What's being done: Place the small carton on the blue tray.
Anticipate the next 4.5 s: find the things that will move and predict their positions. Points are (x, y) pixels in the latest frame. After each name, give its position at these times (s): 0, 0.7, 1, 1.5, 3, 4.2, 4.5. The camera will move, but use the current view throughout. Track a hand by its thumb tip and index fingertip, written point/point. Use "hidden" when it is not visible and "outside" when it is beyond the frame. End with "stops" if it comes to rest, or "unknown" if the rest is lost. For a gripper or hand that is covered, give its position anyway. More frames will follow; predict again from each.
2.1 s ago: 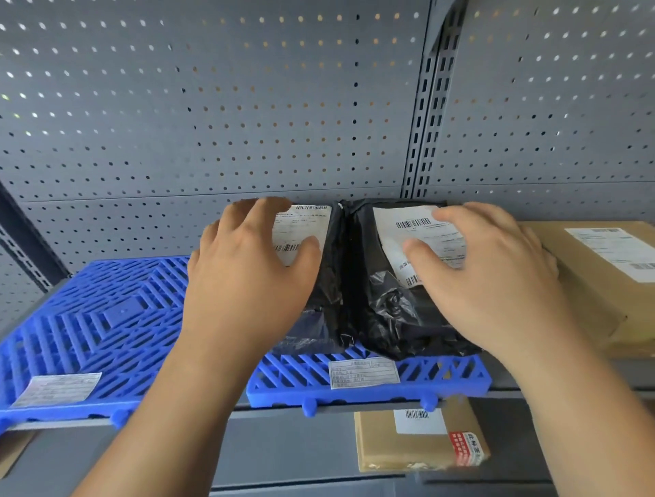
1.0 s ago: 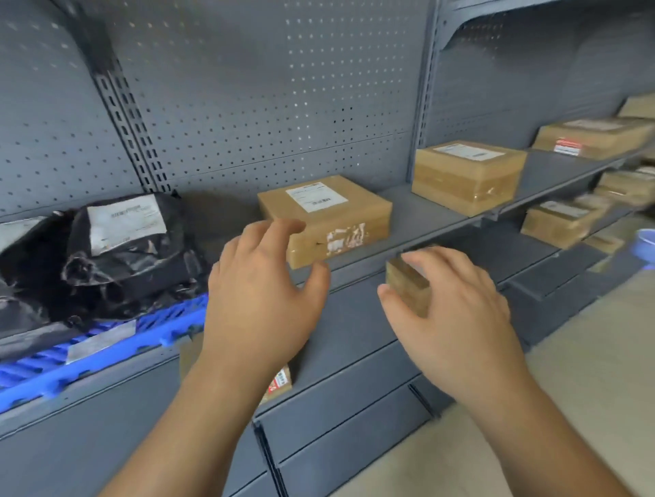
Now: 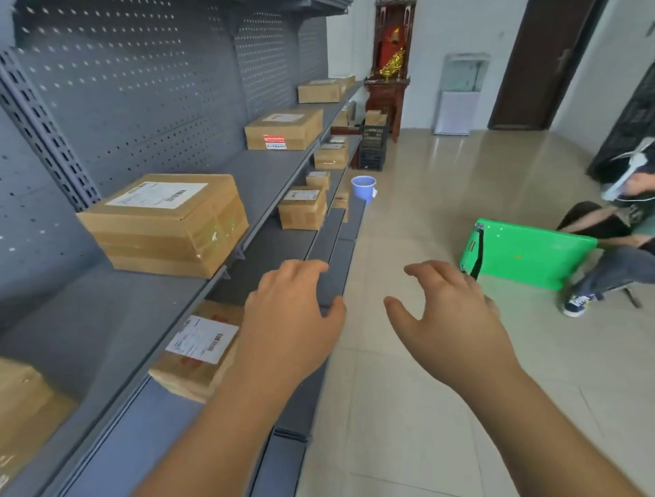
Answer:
left hand: (339, 294)/(325, 261) (417, 199)/(408, 183) (402, 175)/(394, 164) (386, 146)/(381, 138) (348, 139)/(341, 137) (323, 170)/(316, 176) (318, 174)/(313, 180)
right hand: (389, 298)/(405, 270) (440, 199)/(449, 187) (423, 175)/(429, 166) (404, 149)/(412, 142) (351, 136)/(350, 137) (323, 165)/(318, 167) (321, 170)/(317, 173)

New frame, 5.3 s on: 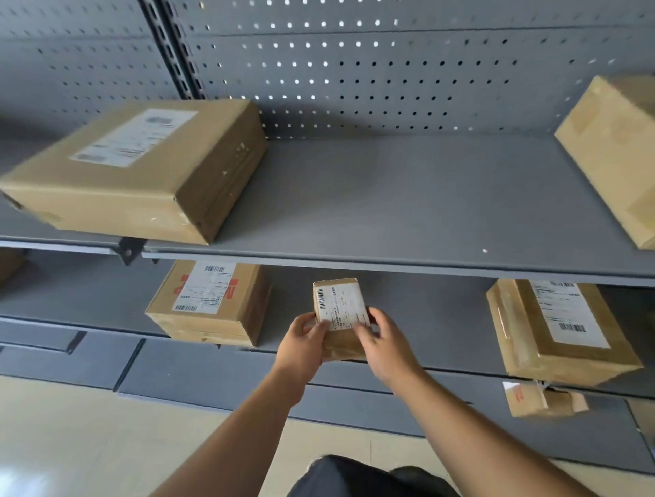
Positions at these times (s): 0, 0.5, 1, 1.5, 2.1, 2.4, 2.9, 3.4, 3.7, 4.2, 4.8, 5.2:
small brown carton with white label: (341, 316) (253, 347) outside outside outside outside outside outside outside outside outside outside
left hand: (323, 319)/(321, 315) (228, 362)/(228, 357) outside outside outside outside outside outside outside outside outside outside
right hand: (355, 319)/(356, 311) (267, 345)/(265, 327) outside outside outside outside outside outside outside outside outside outside

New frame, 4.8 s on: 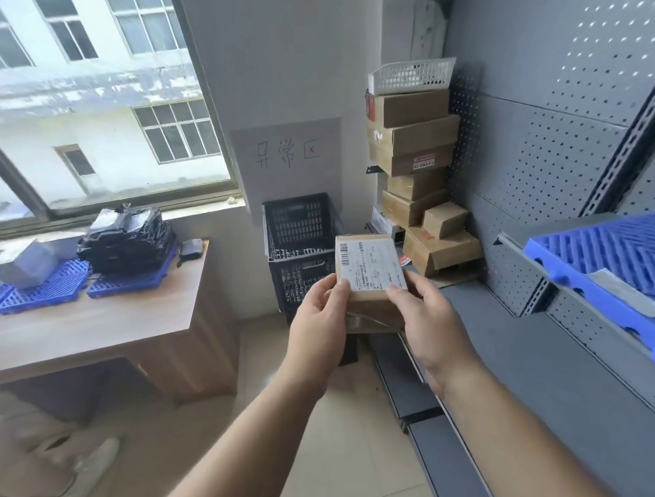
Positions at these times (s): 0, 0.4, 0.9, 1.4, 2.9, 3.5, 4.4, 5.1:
small brown carton with white label: (369, 280) (419, 209) (517, 174) (641, 197) outside outside hidden hidden
left hand: (344, 278)/(348, 272) (398, 206)/(401, 202) (494, 163)/(508, 169) (614, 181)/(633, 188) (651, 171)/outside outside unknown
right hand: (392, 282)/(385, 266) (437, 211)/(435, 199) (516, 179)/(535, 168) (638, 209)/outside outside outside unknown

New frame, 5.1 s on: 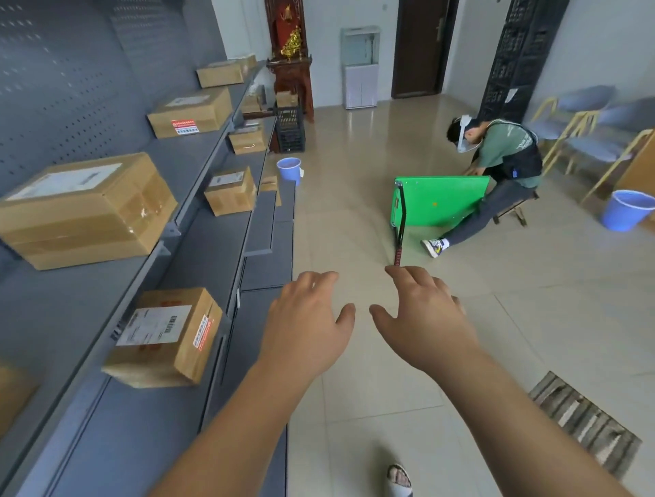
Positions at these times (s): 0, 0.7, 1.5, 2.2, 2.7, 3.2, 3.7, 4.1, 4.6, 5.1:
left hand: (351, 301)/(336, 270) (325, 170)/(313, 161) (326, 118)/(321, 114) (314, 100)/(309, 98) (310, 91)/(306, 88) (305, 86)/(301, 85) (284, 89)/(280, 89) (270, 93)/(263, 94) (263, 103)/(256, 106) (259, 118)/(256, 122)
right hand: (373, 304)/(388, 265) (336, 171)/(341, 157) (335, 121)/(342, 114) (323, 100)/(327, 95) (320, 92)/(324, 88) (314, 84)/(315, 82) (291, 86)/(291, 85) (274, 92)/(273, 93) (264, 103)/(260, 106) (259, 115)/(256, 119)

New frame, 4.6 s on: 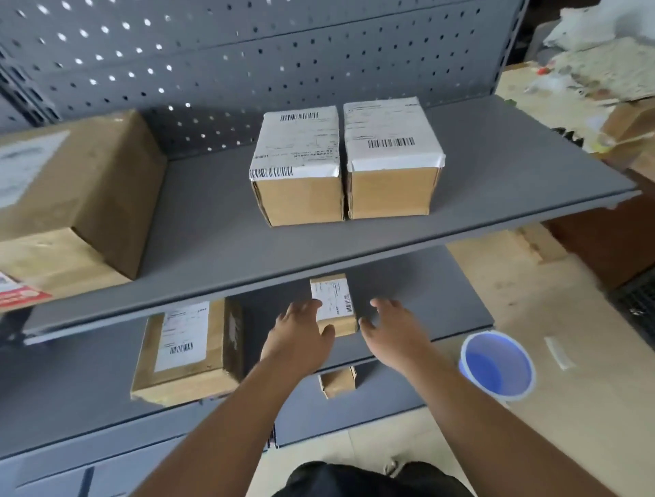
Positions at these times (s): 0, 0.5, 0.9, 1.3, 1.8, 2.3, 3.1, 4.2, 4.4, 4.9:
small brown carton with white label: (334, 303) (334, 303) (332, 303) (319, 309) (302, 334) (144, 447) outside hidden hidden hidden
left hand: (330, 324)/(321, 298) (323, 318)/(320, 314) (320, 315)/(319, 311) (304, 318)/(302, 315) (288, 347)/(281, 349) (119, 492)/(119, 490) unknown
right hand: (363, 317)/(373, 300) (348, 310)/(361, 297) (344, 309)/(347, 301) (331, 312)/(333, 309) (317, 337)/(322, 333) (144, 459)/(155, 436) outside unknown

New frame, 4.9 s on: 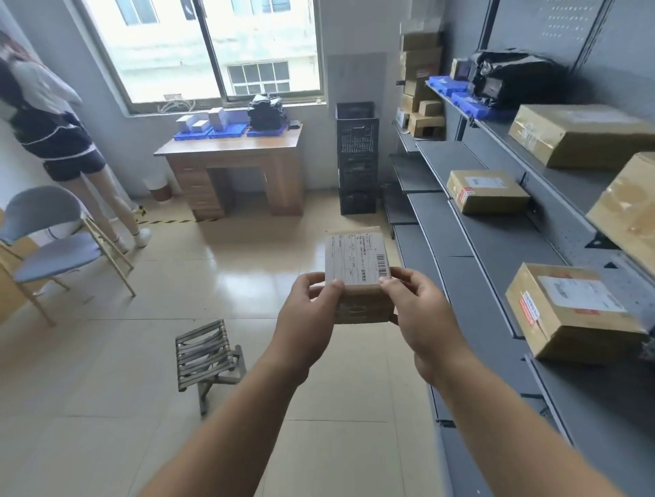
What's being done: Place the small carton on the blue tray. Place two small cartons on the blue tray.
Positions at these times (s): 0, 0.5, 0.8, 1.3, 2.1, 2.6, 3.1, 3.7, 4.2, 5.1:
small brown carton with white label: (358, 275) (341, 177) (343, 143) (367, 113) (380, 78) (414, 63) (457, 52) (473, 56) (468, 59) (456, 51)
left hand: (341, 279)/(336, 276) (330, 178)/(328, 183) (332, 142)/(332, 147) (357, 115)/(358, 117) (375, 75)/(375, 81) (408, 61)/(411, 69) (451, 55)/(455, 59) (472, 59)/(476, 65) (470, 63)/(476, 68) (450, 55)/(461, 53)
right hand: (387, 278)/(382, 270) (358, 177)/(356, 177) (356, 142)/(355, 144) (376, 112)/(376, 114) (388, 76)/(388, 81) (419, 63)/(422, 66) (458, 55)/(466, 55) (474, 64)/(476, 58) (470, 63)/(472, 61) (453, 66)/(465, 66)

